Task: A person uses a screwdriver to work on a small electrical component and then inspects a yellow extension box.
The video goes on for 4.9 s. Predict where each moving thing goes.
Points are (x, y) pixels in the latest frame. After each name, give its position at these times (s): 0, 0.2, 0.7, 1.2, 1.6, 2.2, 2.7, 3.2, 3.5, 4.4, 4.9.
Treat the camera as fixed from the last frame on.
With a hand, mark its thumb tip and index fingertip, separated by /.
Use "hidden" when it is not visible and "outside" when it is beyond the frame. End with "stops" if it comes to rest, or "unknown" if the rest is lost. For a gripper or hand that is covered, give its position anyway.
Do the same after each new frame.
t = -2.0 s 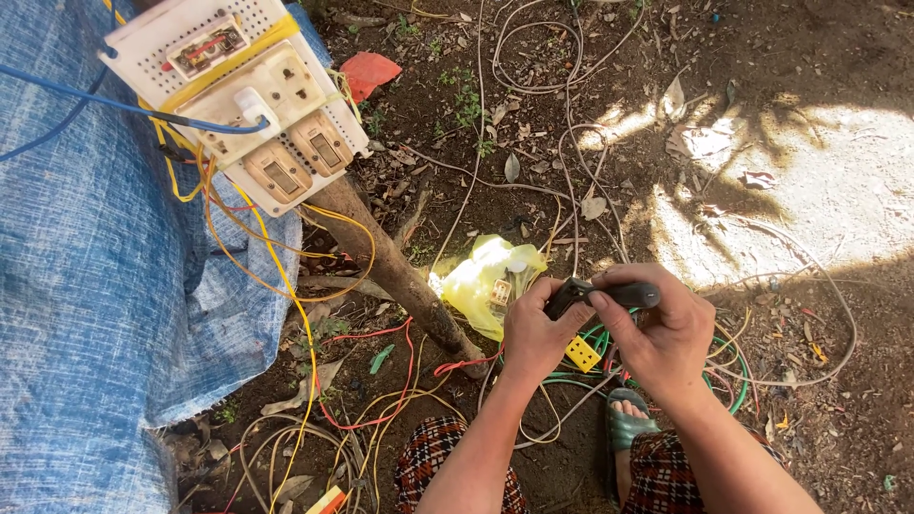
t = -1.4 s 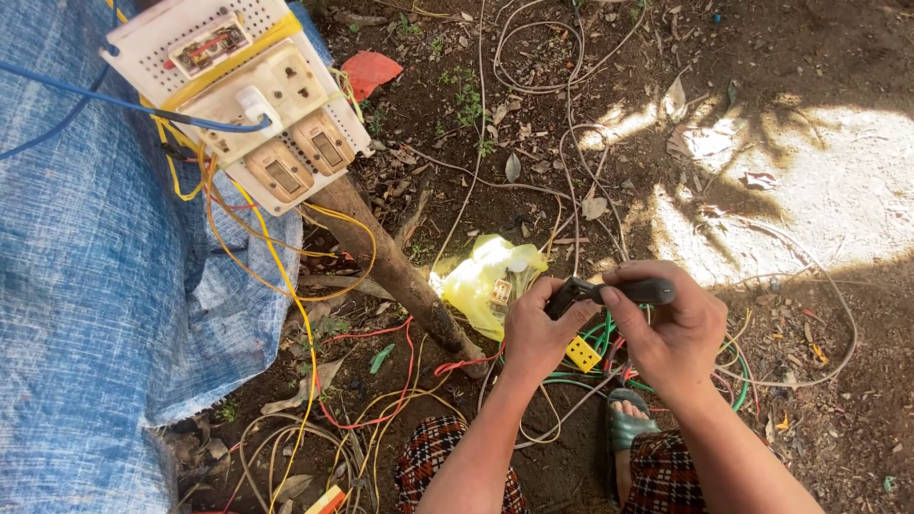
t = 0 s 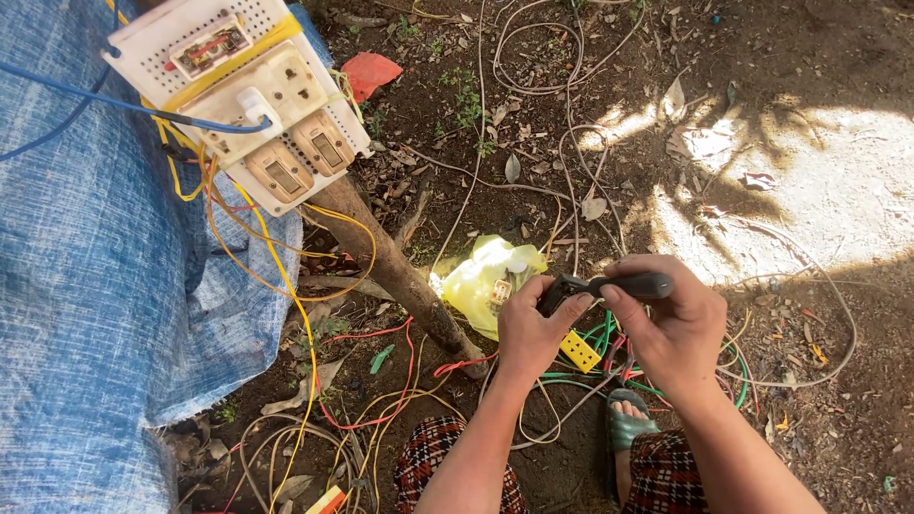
black-handled screwdriver: (628, 286) (627, 288) (623, 287) (625, 290) (618, 289) (618, 288) (612, 291) stops
right hand: (610, 288)/(621, 272) (609, 287)/(621, 273) (604, 288)/(613, 273) (595, 287)/(606, 271) (598, 289)/(604, 273) (599, 289)/(604, 273) (594, 290)/(600, 277) stops

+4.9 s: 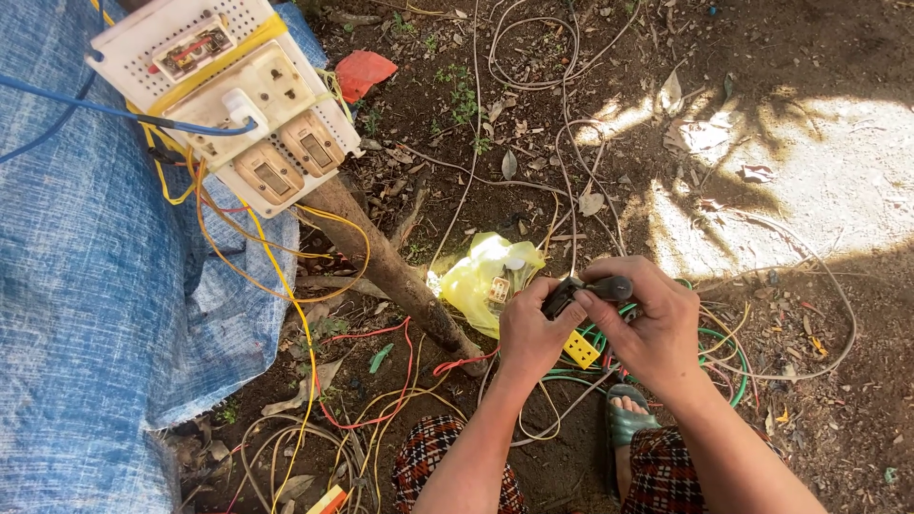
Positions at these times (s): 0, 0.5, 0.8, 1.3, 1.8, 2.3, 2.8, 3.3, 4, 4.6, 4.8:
black-handled screwdriver: (606, 288) (604, 290) (577, 302) (568, 303) (576, 303) (574, 305) (566, 308) (563, 309) (594, 299) (612, 290) (610, 291)
small black electrical socket: (558, 297) (558, 299) (556, 312) (557, 314) (558, 317) (556, 317) hidden hidden (564, 311) (560, 299) (560, 299)
left hand: (581, 292)/(566, 295) (579, 293)/(568, 298) (579, 303)/(576, 302) (584, 312)/(578, 301) (582, 311)/(579, 304) (579, 311)/(579, 304) (580, 312)/(576, 305) (585, 310)/(579, 309) (583, 302)/(580, 304) (585, 297)/(569, 295) (587, 295)/(569, 296)
right hand: (586, 290)/(590, 274) (583, 290)/(587, 273) (563, 302)/(567, 285) (561, 305)/(561, 284) (565, 300)/(567, 282) (563, 303)/(565, 285) (558, 307)/(561, 287) (556, 308)/(557, 287) (578, 297)/(580, 281) (590, 289)/(600, 277) (588, 290)/(598, 277)

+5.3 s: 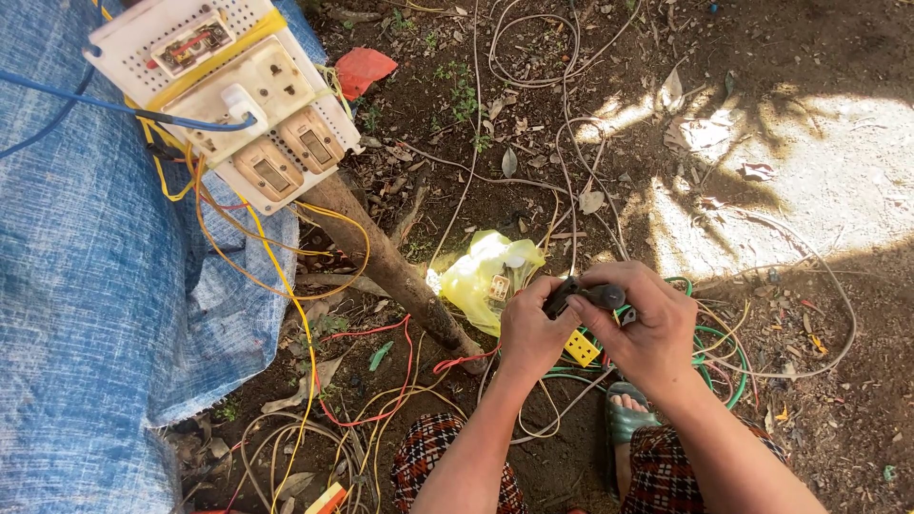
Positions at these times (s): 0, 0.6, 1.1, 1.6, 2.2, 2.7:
black-handled screwdriver: (601, 297) (595, 298) (600, 295) (600, 297) (583, 301) (575, 305)
left hand: (580, 290)/(570, 295) (572, 296)/(572, 298) (581, 295)/(576, 298) (581, 296)/(575, 300) (581, 306)/(580, 304) (575, 314)/(577, 307)
right hand: (574, 296)/(586, 278) (570, 300)/(574, 281) (577, 295)/(581, 278) (574, 295)/(582, 281) (560, 304)/(566, 289) (553, 308)/(559, 293)

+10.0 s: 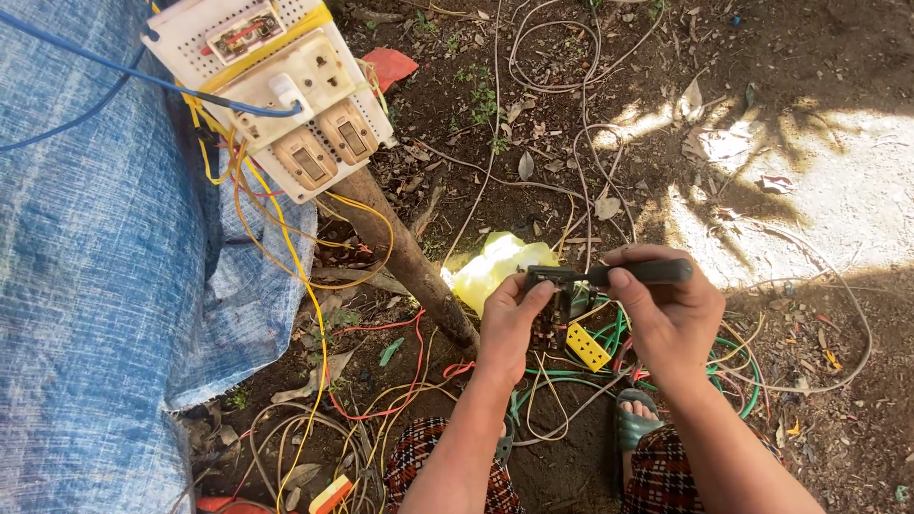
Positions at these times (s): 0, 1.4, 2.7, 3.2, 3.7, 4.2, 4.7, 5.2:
black-handled screwdriver: (631, 273) (594, 285) (584, 289) (581, 288) (578, 288) (568, 290) stops
small black electrical socket: (544, 291) (529, 291) (530, 290) (528, 289) stops
left hand: (552, 281)/(553, 284) (525, 288)/(526, 279) (524, 286)/(525, 274) (522, 286)/(520, 273) stops
right hand: (613, 270)/(618, 256) (570, 291)/(577, 273) (560, 288)/(565, 271) (563, 289)/(563, 264) (565, 295)/(575, 268) (562, 300)/(563, 275) (569, 299)/(576, 276) (573, 304)/(595, 273)

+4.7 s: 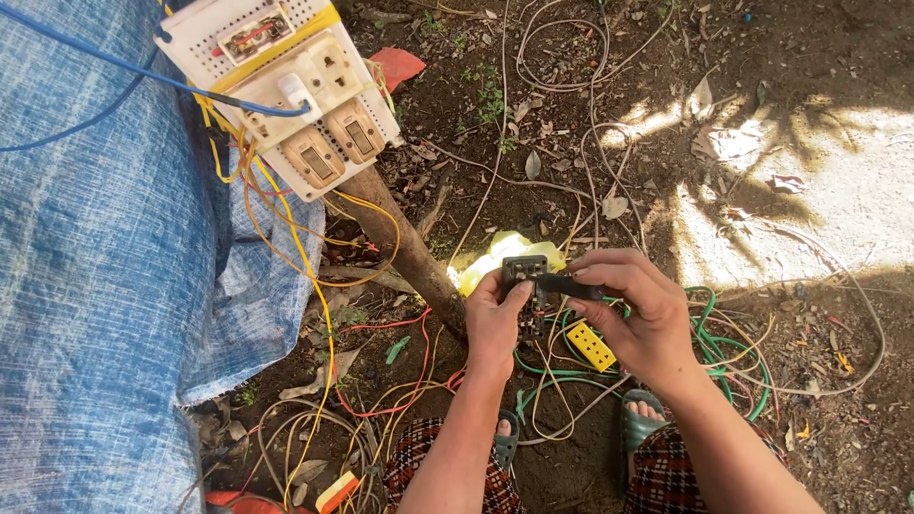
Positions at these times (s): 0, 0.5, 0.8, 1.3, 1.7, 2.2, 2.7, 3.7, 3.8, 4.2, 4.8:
right hand: (573, 297)/(580, 273) (577, 302)/(599, 271) (576, 301)/(572, 281) (572, 304)/(584, 270) (577, 301)/(570, 279) (584, 296)/(580, 270) stops

